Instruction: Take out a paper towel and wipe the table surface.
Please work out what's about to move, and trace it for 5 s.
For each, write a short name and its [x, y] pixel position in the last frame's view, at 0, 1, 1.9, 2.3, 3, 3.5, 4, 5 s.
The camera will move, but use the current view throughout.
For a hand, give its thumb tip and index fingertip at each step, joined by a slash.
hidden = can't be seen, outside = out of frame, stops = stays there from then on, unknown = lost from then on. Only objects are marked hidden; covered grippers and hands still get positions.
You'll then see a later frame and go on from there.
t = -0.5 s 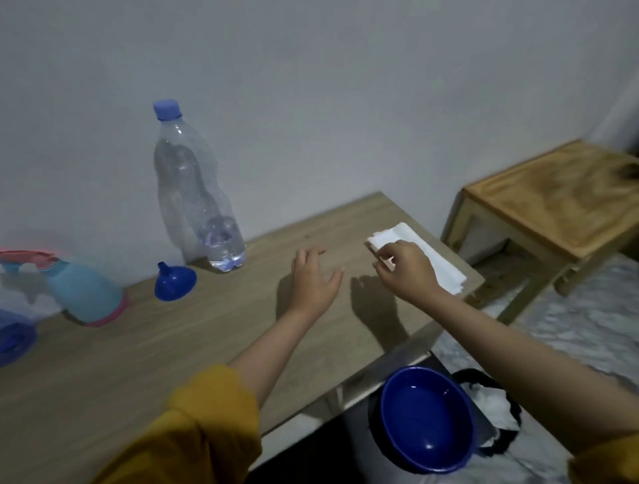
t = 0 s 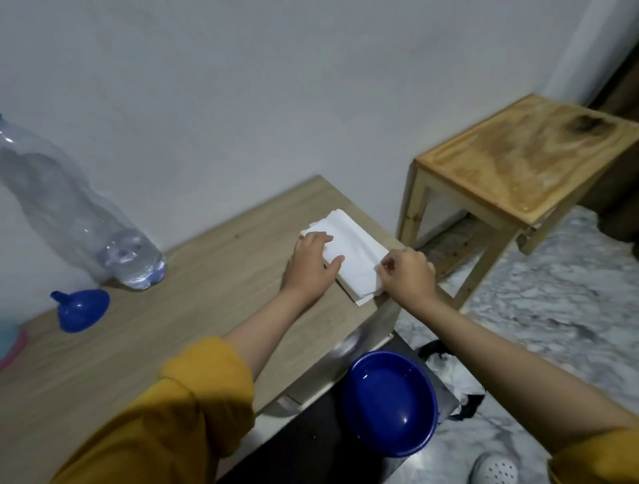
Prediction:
white paper towel sheet: [351, 253] [366, 231] [377, 159] [325, 212] outside outside outside outside
left hand: [340, 256]/[331, 239] [339, 187]/[345, 185] [329, 116]/[339, 119] [287, 177]/[295, 177] outside outside outside outside
right hand: [378, 265]/[382, 266] [397, 213]/[394, 216] [429, 123]/[423, 127] [365, 200]/[362, 205] outside outside outside outside

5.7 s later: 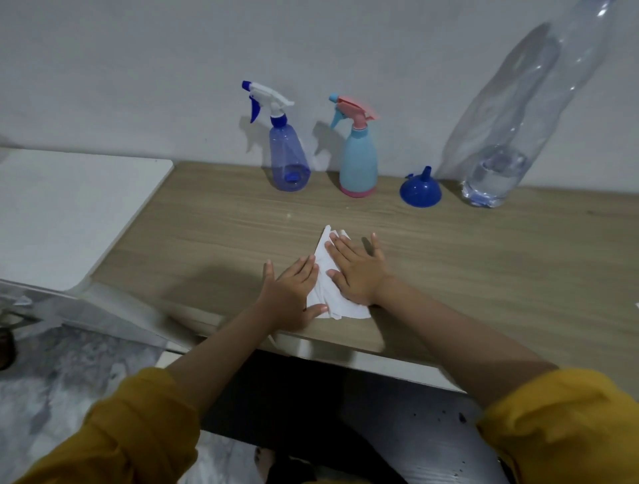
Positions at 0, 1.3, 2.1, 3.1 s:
white paper towel sheet: [329, 279] [516, 333] outside outside
left hand: [326, 307]/[315, 266] [516, 360]/[504, 305] outside outside
right hand: [329, 266]/[328, 236] [527, 326]/[523, 290] outside outside

